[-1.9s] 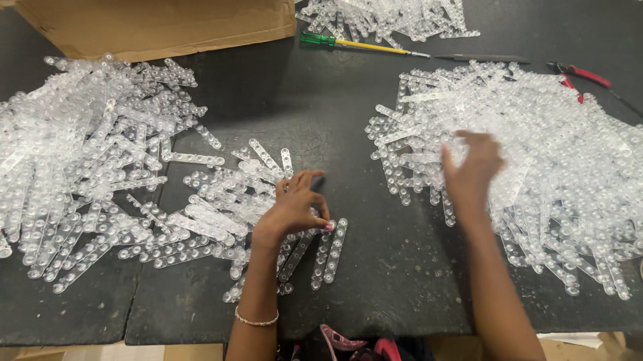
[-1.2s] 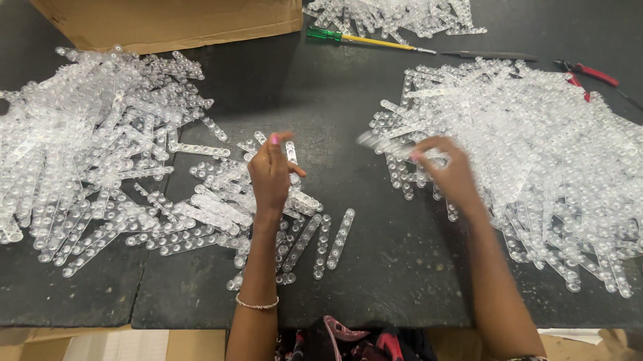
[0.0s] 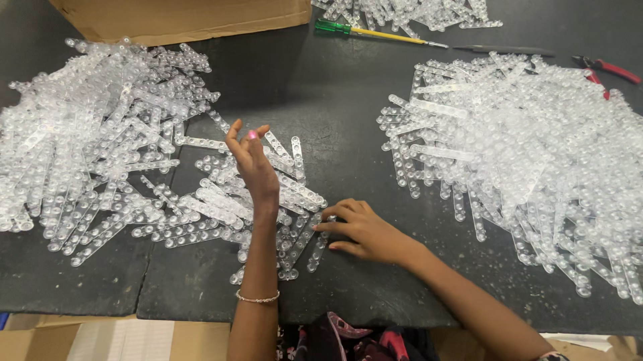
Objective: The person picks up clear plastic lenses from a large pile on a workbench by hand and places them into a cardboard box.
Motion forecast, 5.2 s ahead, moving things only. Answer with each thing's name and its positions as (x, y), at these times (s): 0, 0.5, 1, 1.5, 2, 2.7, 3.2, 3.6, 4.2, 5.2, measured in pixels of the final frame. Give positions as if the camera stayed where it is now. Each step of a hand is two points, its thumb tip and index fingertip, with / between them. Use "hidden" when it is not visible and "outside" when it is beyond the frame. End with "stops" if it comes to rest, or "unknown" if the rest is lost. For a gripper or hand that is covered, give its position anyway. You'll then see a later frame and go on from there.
clear plastic lens strip: (320, 246) (421, 151) hidden hidden hidden hidden hidden hidden hidden hidden
clear plastic lens strip: (300, 191) (300, 191) (315, 187) (331, 198) (329, 193) (338, 177) (444, 140) (519, 135) hidden hidden
clear plastic lens strip: hidden hidden hidden hidden hidden (288, 149) (325, 167) (312, 167) (358, 167) (346, 181)
left hand: (251, 134)/(241, 120) (315, 190)/(304, 166) (314, 202)/(319, 181) (330, 205)/(327, 190) (314, 173)/(311, 171) (302, 150)/(289, 150) (328, 176)/(308, 155) (309, 172)/(297, 156) (348, 173)/(342, 161) (348, 161)/(352, 146)
right hand: (330, 250)/(318, 229) (415, 163)/(426, 153) (330, 237)/(323, 204) (341, 214)/(343, 194) (344, 216)/(348, 200) (364, 194)/(365, 188) (456, 139)/(455, 140) (517, 127)/(519, 128) (400, 177)/(400, 152) (454, 142)/(447, 137)

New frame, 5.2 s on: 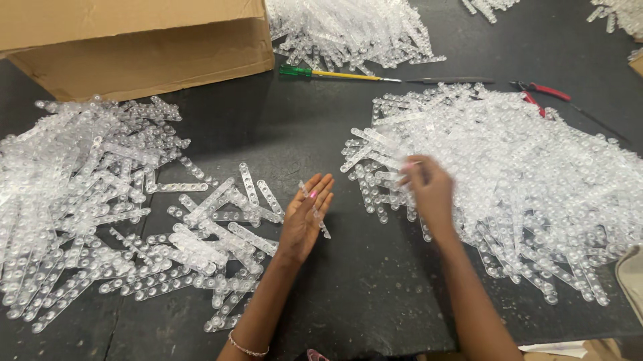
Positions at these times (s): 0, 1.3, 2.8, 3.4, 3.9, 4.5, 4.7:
clear plastic lens strip: (315, 211) (443, 164) hidden hidden hidden hidden hidden
clear plastic lens strip: hidden hidden (300, 197) (437, 166) hidden hidden hidden
clear plastic lens strip: hidden hidden (292, 226) (300, 226) (340, 211) hidden hidden
bunch of clear lens strips: hidden hidden hidden hidden hidden (247, 187) (265, 192)
left hand: (314, 191)/(319, 177) (279, 204)/(261, 189) (297, 207)/(291, 198) (328, 236)/(319, 204) (349, 215)/(339, 201) (272, 201)/(250, 180) (272, 206)/(264, 186)
right hand: (410, 164)/(404, 160) (433, 159)/(437, 146) (364, 194)/(359, 185) (437, 161)/(428, 150) (332, 224)/(330, 205) (325, 234)/(326, 197) (293, 298)/(278, 272)

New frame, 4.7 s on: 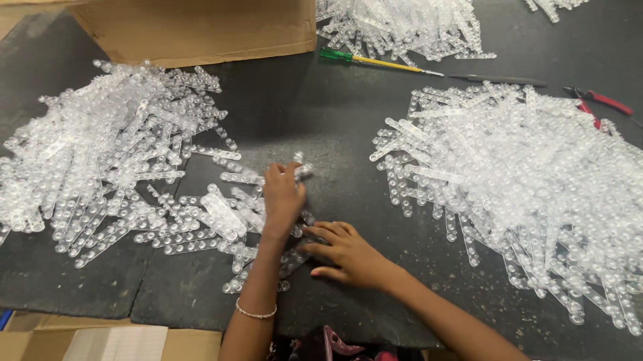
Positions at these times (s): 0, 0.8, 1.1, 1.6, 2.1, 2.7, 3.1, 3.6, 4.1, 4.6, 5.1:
bunch of clear lens strips: (297, 170) (302, 179) (293, 166) (338, 177) (342, 182) (359, 190) (354, 184) (344, 175) (378, 213) (356, 190) (399, 183)
few clear lens strips: hidden (327, 219) (347, 195) (365, 192) hidden hidden hidden hidden hidden hidden hidden
left hand: (302, 185)/(297, 165) (312, 185)/(298, 175) (306, 166)/(299, 165) (353, 178)/(363, 179) (357, 178)/(365, 188) (369, 187)/(377, 200) (368, 179)/(381, 186) (358, 171)/(365, 165) (384, 207)/(392, 215) (371, 194)/(375, 186) (384, 210)/(382, 195)
right hand: (313, 274)/(303, 247) (353, 226)/(344, 219) (369, 204)/(363, 212) (368, 196)/(355, 197) (494, 162)/(520, 143) (378, 199)/(373, 175) (503, 156)/(533, 132) (415, 167)/(403, 158) (399, 189)/(391, 170) (568, 148)/(581, 140) (415, 167)/(406, 154)

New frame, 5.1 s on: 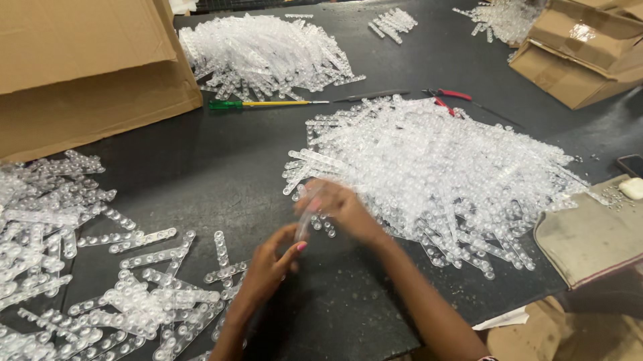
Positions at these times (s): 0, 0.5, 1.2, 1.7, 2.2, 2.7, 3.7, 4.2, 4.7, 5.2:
clear plastic lens strip: hidden hidden (256, 246) (394, 171) hidden hidden hidden hidden hidden hidden
clear plastic lens strip: (222, 258) (222, 258) (222, 258) (236, 236) (263, 246) (360, 176) hidden hidden hidden hidden
clear plastic lens strip: hidden hidden (241, 315) (241, 315) (241, 315) (241, 315) (241, 315) (239, 314) (286, 211) (392, 172)
few clear lens strips: hidden hidden hidden hidden hidden hidden hidden (178, 254) (180, 245) (158, 250)
left hand: (302, 247)/(298, 231) (251, 258)/(233, 228) (263, 267)/(230, 240) (255, 242)/(241, 240) (272, 245)/(268, 242) (261, 264)/(255, 248) (201, 251)/(146, 239) (186, 258)/(177, 243) (190, 247)/(183, 232) (147, 240)/(133, 223)
right hand: (310, 200)/(301, 189) (302, 236)/(299, 214) (277, 261)/(274, 255) (385, 166)/(384, 157) (297, 226)/(280, 209) (359, 171)/(363, 161) (339, 184)/(339, 164) (264, 299)/(258, 285) (307, 216)/(301, 219) (384, 163)/(380, 160)

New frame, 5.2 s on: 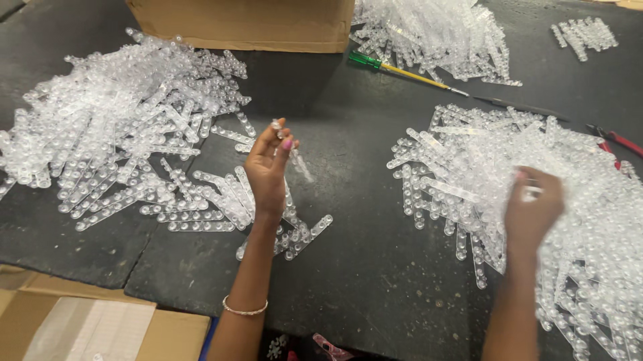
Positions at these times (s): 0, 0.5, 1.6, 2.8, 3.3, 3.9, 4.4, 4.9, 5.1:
few clear lens strips: (293, 153) (323, 170) hidden hidden hidden hidden hidden hidden hidden
clear plastic lens strip: (309, 237) (309, 237) (309, 237) (340, 243) (341, 240) (335, 241) (346, 241) (358, 257) (358, 261)
bunch of clear lens strips: hidden hidden (250, 205) (286, 181) (289, 170) (296, 164) (293, 159) (276, 142) (271, 142)
left hand: (291, 142)/(285, 123) (315, 158)/(318, 148) (289, 219)/(229, 168) (328, 199)/(289, 157) (332, 174)/(302, 139) (300, 170)/(278, 145) (298, 162)/(275, 142) (289, 152)/(268, 147) (284, 148)/(266, 149)
right hand: (522, 175)/(519, 170) (404, 187)/(394, 180) (436, 186)/(447, 162) (340, 258)/(339, 234) (342, 252)/(338, 230) (345, 249)/(343, 232) (347, 249)/(346, 238) (343, 240)/(339, 254) (344, 240)/(334, 254)

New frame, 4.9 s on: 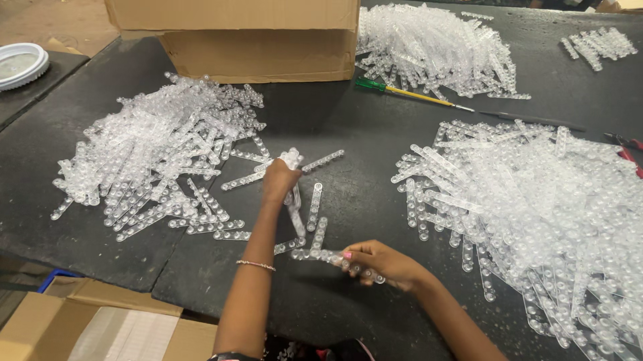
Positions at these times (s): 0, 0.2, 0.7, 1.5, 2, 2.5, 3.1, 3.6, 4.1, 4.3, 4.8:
clear plastic lens strip: (357, 268) (354, 271) (357, 234) (386, 212) (395, 201) (464, 192) hidden hidden hidden hidden hidden
bunch of clear lens strips: (289, 165) (285, 165) (315, 186) (345, 189) (340, 184) (353, 198) (376, 207) (393, 222) (382, 216) (379, 212) (394, 215)
left hand: (300, 174)/(283, 170) (296, 171)/(280, 172) (325, 182)/(329, 192) (346, 203)/(335, 191) (343, 194)/(334, 187) (368, 194)/(363, 193) (388, 192)/(391, 195) (409, 209)/(424, 212) (400, 198)/(409, 200) (393, 190)/(404, 194) (398, 191)/(415, 191)
right hand: (344, 253)/(342, 267) (343, 252)/(336, 266) (361, 225)/(348, 231) (384, 209)/(379, 209) (398, 207)/(397, 206) (456, 187)/(461, 182) (446, 186)/(450, 176) (421, 202)/(420, 186) (477, 183)/(477, 182) (562, 183)/(580, 181) (401, 209)/(403, 182)

